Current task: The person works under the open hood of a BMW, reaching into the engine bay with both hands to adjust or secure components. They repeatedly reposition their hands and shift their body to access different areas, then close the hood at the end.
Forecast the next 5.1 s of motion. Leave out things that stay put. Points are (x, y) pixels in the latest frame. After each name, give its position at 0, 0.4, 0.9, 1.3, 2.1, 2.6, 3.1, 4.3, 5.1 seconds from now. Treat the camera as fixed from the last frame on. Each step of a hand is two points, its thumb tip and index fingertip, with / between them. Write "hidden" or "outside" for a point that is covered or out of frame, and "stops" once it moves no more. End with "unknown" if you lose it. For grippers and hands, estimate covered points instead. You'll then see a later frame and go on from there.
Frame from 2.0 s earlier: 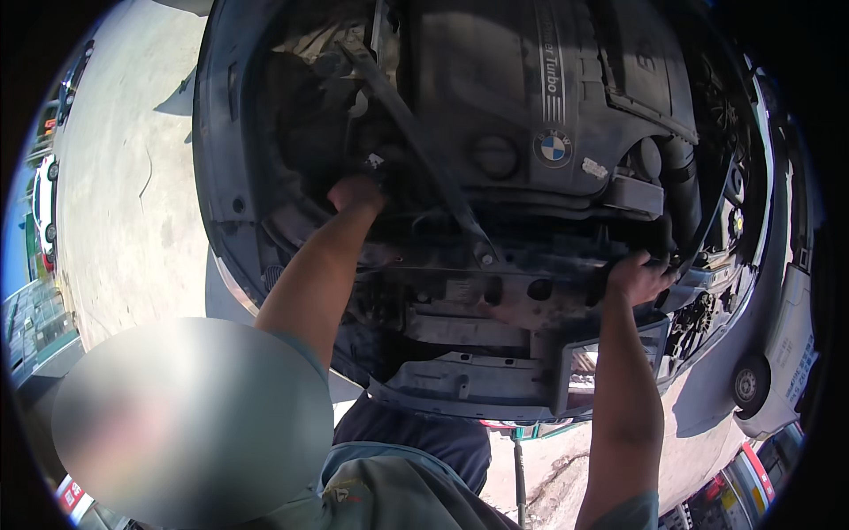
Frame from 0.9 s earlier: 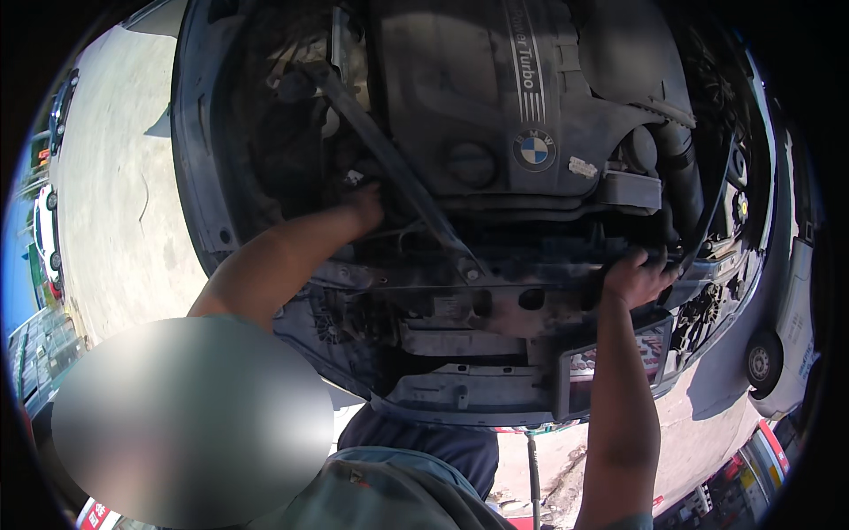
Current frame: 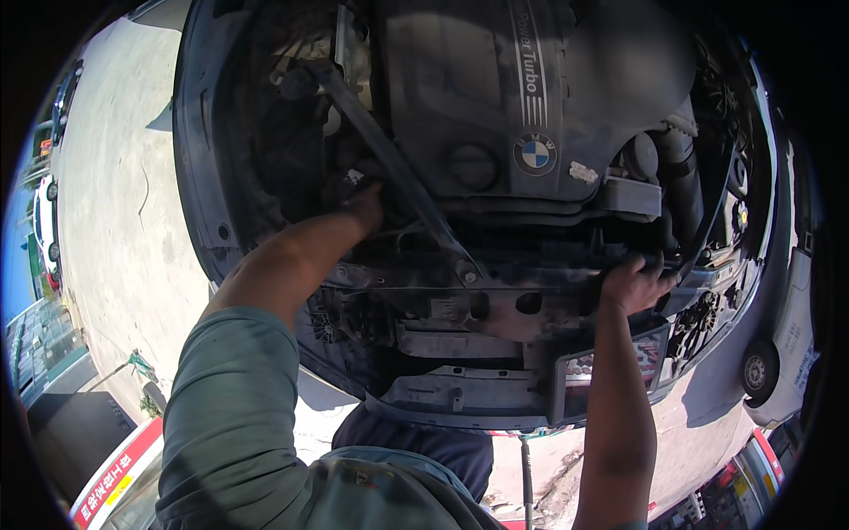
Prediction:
left hand: (364, 219)/(368, 212) (357, 216)/(359, 205) (362, 216)/(365, 207) (370, 213)/(379, 202) (340, 139)/(341, 122) (347, 115)/(346, 102) (345, 112)/(344, 100) (354, 165)/(355, 153) (350, 218)/(355, 215)

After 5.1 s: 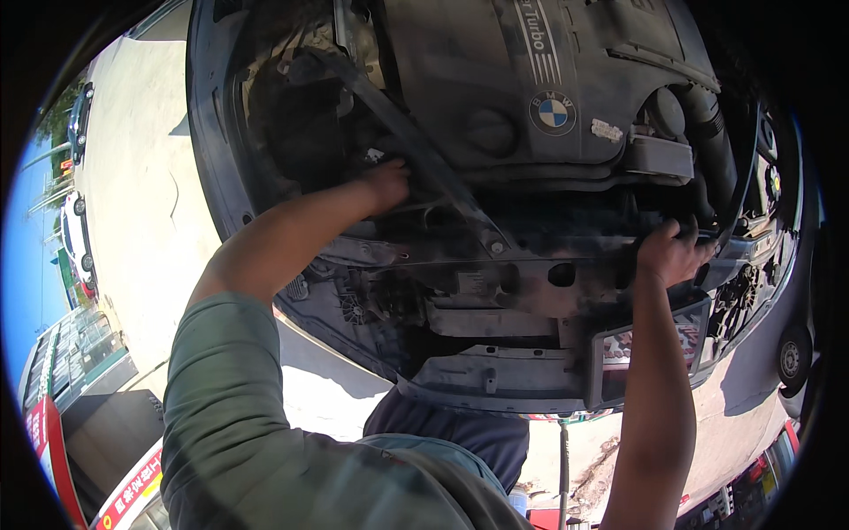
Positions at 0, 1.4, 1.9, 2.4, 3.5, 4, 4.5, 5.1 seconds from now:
left hand: (389, 195)/(394, 193) (383, 199)/(389, 194) (401, 190)/(410, 183) (399, 188)/(412, 178) (396, 189)/(401, 181) (393, 169)/(391, 159) (393, 155)/(404, 148) (398, 153)/(408, 146)

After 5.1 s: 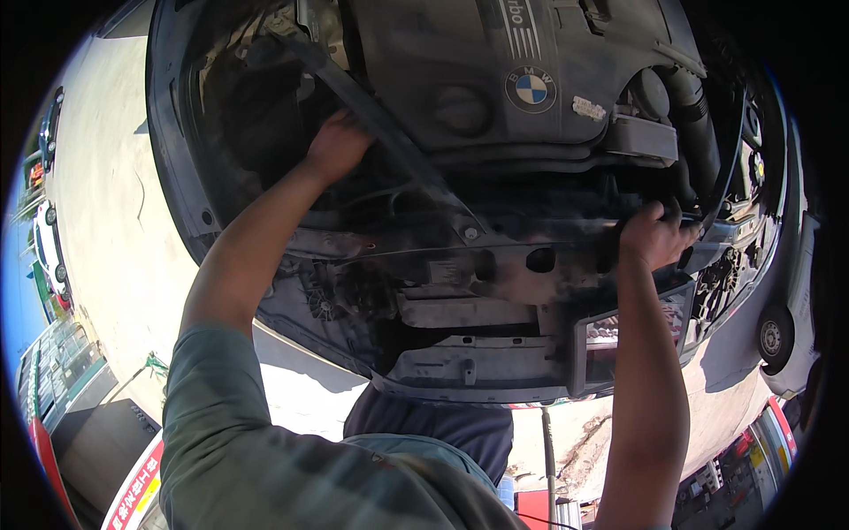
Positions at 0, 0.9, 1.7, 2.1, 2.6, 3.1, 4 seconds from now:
left hand: (362, 138)/(373, 130) (379, 163)/(378, 164) (387, 169)/(384, 167) (388, 170)/(386, 167) (387, 168)/(385, 167) (383, 169)/(382, 168) (326, 166)/(325, 158)
right hand: (662, 203)/(678, 197) (662, 203)/(677, 196) (662, 203)/(676, 195) (663, 203)/(676, 196) (663, 203)/(676, 196) (659, 202)/(673, 195) (650, 197)/(660, 200)

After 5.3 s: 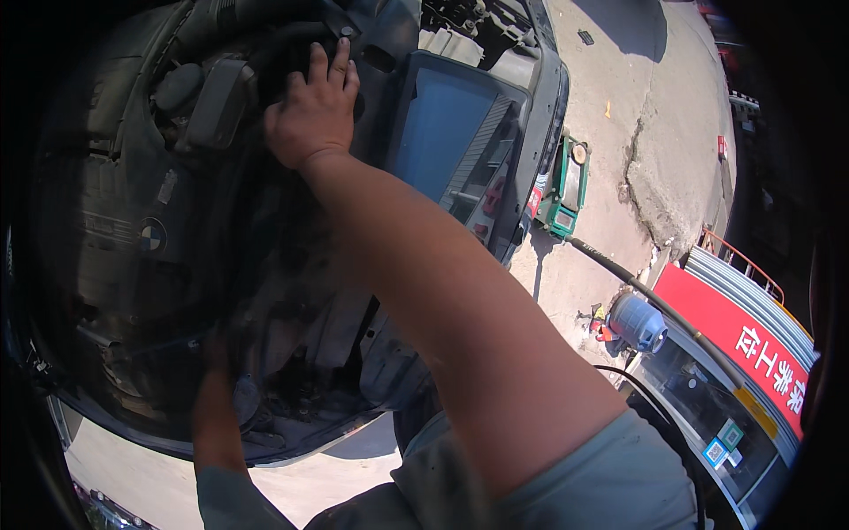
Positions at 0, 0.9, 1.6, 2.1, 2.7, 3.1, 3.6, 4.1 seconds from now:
left hand: (233, 334)/(228, 323) (242, 309)/(241, 304) (230, 310)/(222, 299) (237, 302)/(228, 291) (234, 303)/(224, 291) (241, 296)/(241, 289) (241, 301)/(240, 294) (243, 296)/(234, 284)
right hand: (280, 102)/(296, 80) (308, 81)/(322, 58) (308, 75)/(323, 48) (309, 73)/(323, 47) (314, 73)/(328, 45) (318, 70)/(332, 43) (314, 72)/(326, 47) (309, 75)/(322, 50)

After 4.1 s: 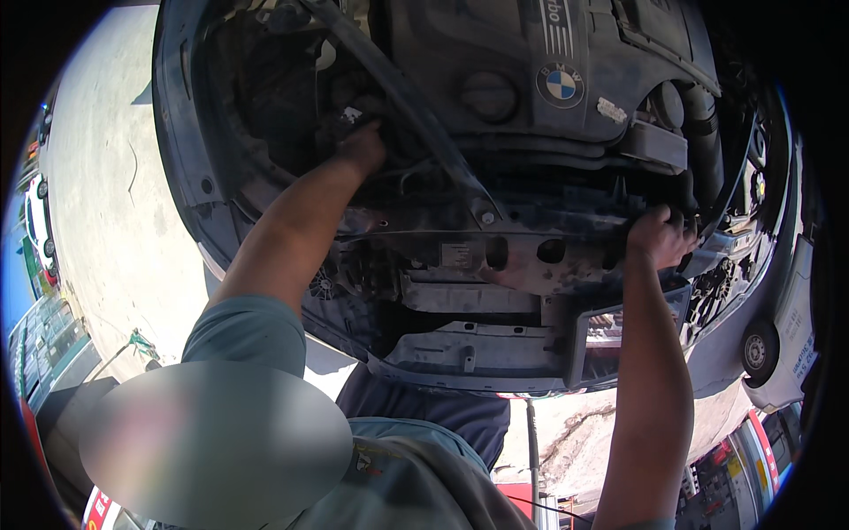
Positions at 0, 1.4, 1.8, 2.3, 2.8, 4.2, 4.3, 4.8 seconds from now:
left hand: (374, 142)/(381, 126) (374, 145)/(376, 134) (367, 151)/(367, 141) (369, 153)/(365, 149) (367, 153)/(371, 144) (379, 156)/(386, 143) (383, 158)/(390, 146) (380, 160)/(386, 152)

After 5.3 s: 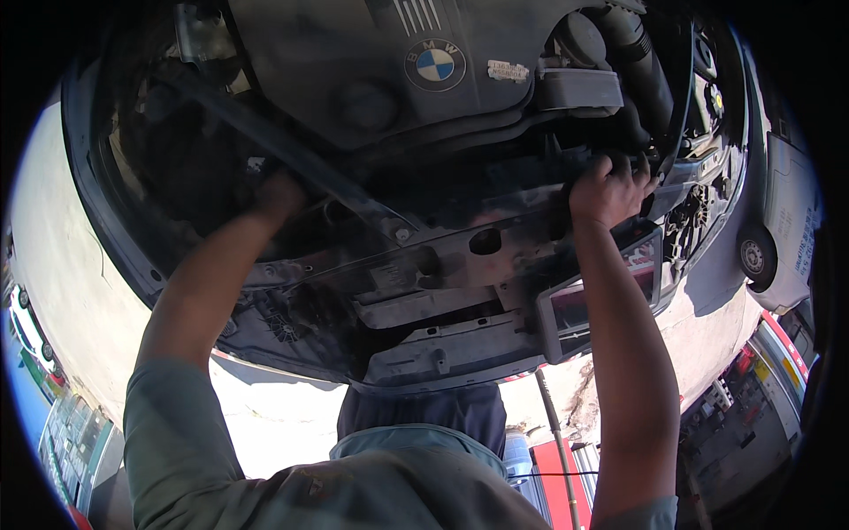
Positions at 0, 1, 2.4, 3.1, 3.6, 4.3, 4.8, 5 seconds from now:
left hand: (294, 186)/(293, 171) (248, 157)/(250, 142) unknown

